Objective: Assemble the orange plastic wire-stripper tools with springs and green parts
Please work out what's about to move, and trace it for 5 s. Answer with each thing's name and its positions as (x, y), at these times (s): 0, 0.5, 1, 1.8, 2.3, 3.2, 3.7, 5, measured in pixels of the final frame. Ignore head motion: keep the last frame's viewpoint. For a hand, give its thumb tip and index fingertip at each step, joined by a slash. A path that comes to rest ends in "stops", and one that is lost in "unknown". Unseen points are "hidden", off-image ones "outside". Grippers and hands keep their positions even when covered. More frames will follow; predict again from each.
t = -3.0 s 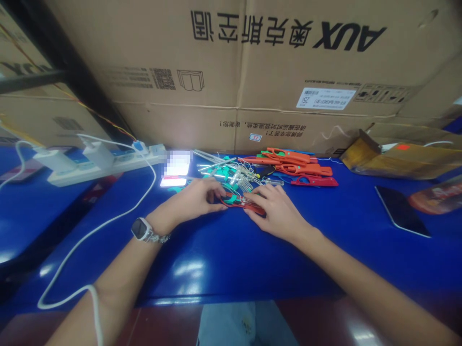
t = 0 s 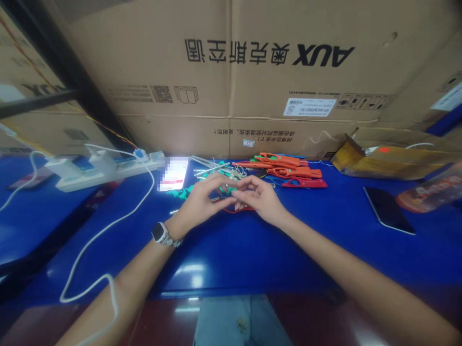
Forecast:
green plastic trigger piece: (230, 190) (233, 197) (231, 203) (231, 205) (230, 206) (229, 203) stops
left hand: (238, 199)/(239, 189) (228, 196)/(231, 196) (227, 203)/(230, 204) (228, 203)/(230, 204) (226, 203)/(226, 207) (223, 203)/(224, 205) (223, 200)/(226, 205) (232, 208)/(233, 203)
right hand: (234, 194)/(239, 187) (231, 192)/(231, 187) (237, 203)/(236, 203) (241, 207)/(241, 208) (240, 213)/(239, 208) (238, 206)/(236, 206) (242, 209)/(238, 207) (250, 211)/(248, 206)

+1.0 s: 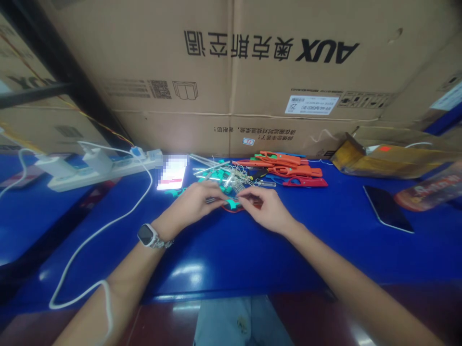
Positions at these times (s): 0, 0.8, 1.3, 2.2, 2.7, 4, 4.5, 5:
right hand: (238, 202)/(237, 202) (242, 206)/(242, 208) (241, 212)/(240, 208) (239, 206)/(236, 205) (242, 209)/(239, 207) (250, 211)/(248, 206) (251, 214)/(242, 205) (250, 214)/(241, 203)

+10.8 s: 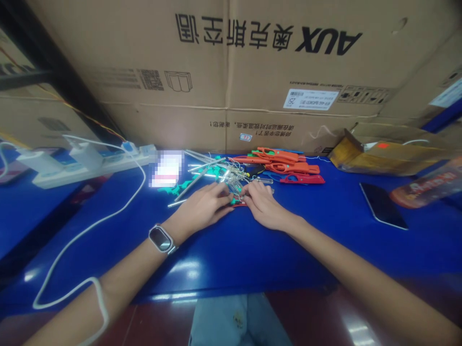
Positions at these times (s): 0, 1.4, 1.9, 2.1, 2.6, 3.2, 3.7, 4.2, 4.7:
orange plastic tool housing: (240, 203) (237, 202) (234, 203) (231, 202) (229, 202) (233, 202) (238, 205) stops
thin silver metal tube: (178, 202) (178, 202) (207, 193) (206, 194) (208, 192) (210, 197) (214, 199) (220, 200) (219, 202)
left hand: (234, 209)/(234, 203) (230, 207)/(228, 192) (216, 203)/(215, 191) (209, 199)/(212, 191) (206, 195)/(210, 195) (206, 196)/(214, 198) (212, 201)/(220, 201) (219, 200)/(225, 201) (220, 201)/(223, 205)
right hand: (245, 197)/(242, 199) (246, 208)/(240, 193) (239, 194)/(234, 192) (233, 189)/(231, 190) (229, 194)/(229, 195) (229, 194)/(228, 196) (235, 198)/(232, 200) (237, 199)/(233, 201) (239, 199)/(238, 203)

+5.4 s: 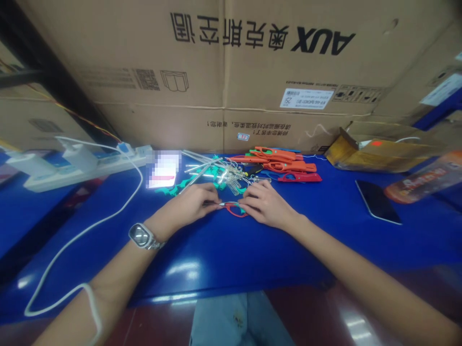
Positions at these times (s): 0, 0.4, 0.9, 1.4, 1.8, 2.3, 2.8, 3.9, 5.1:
orange plastic tool housing: (240, 209) (240, 210) (243, 209) (243, 210) (243, 210) (246, 213) (242, 205) (231, 204) (233, 205)
thin silver metal tube: (219, 205) (211, 206) (201, 209) (200, 210) (200, 209) (198, 209) (196, 205) (216, 202) (220, 200)
left hand: (222, 206)/(221, 208) (231, 205)/(235, 206) (230, 204)/(235, 202) (231, 204)/(234, 206) (230, 207)/(235, 208) (230, 210)/(235, 212) (232, 205)/(234, 204) (217, 201)/(221, 203) (220, 201)/(225, 206)
right hand: (240, 207)/(239, 206) (238, 210)/(240, 208) (250, 205)/(248, 207) (251, 206)/(249, 209) (253, 211)/(252, 215) (245, 217)/(246, 209) (241, 207)/(243, 204) (235, 206)/(230, 197) (237, 205)/(230, 198)

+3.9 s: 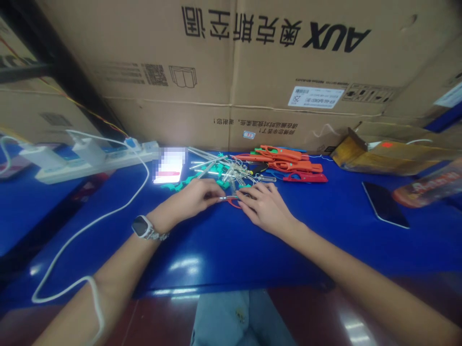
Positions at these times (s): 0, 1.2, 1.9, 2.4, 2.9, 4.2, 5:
right hand: (240, 204)/(235, 194) (242, 203)/(235, 196) (241, 203)/(234, 196) (251, 200)/(246, 191) (248, 205)/(248, 205) (237, 205)/(234, 197) (240, 202)/(236, 199)

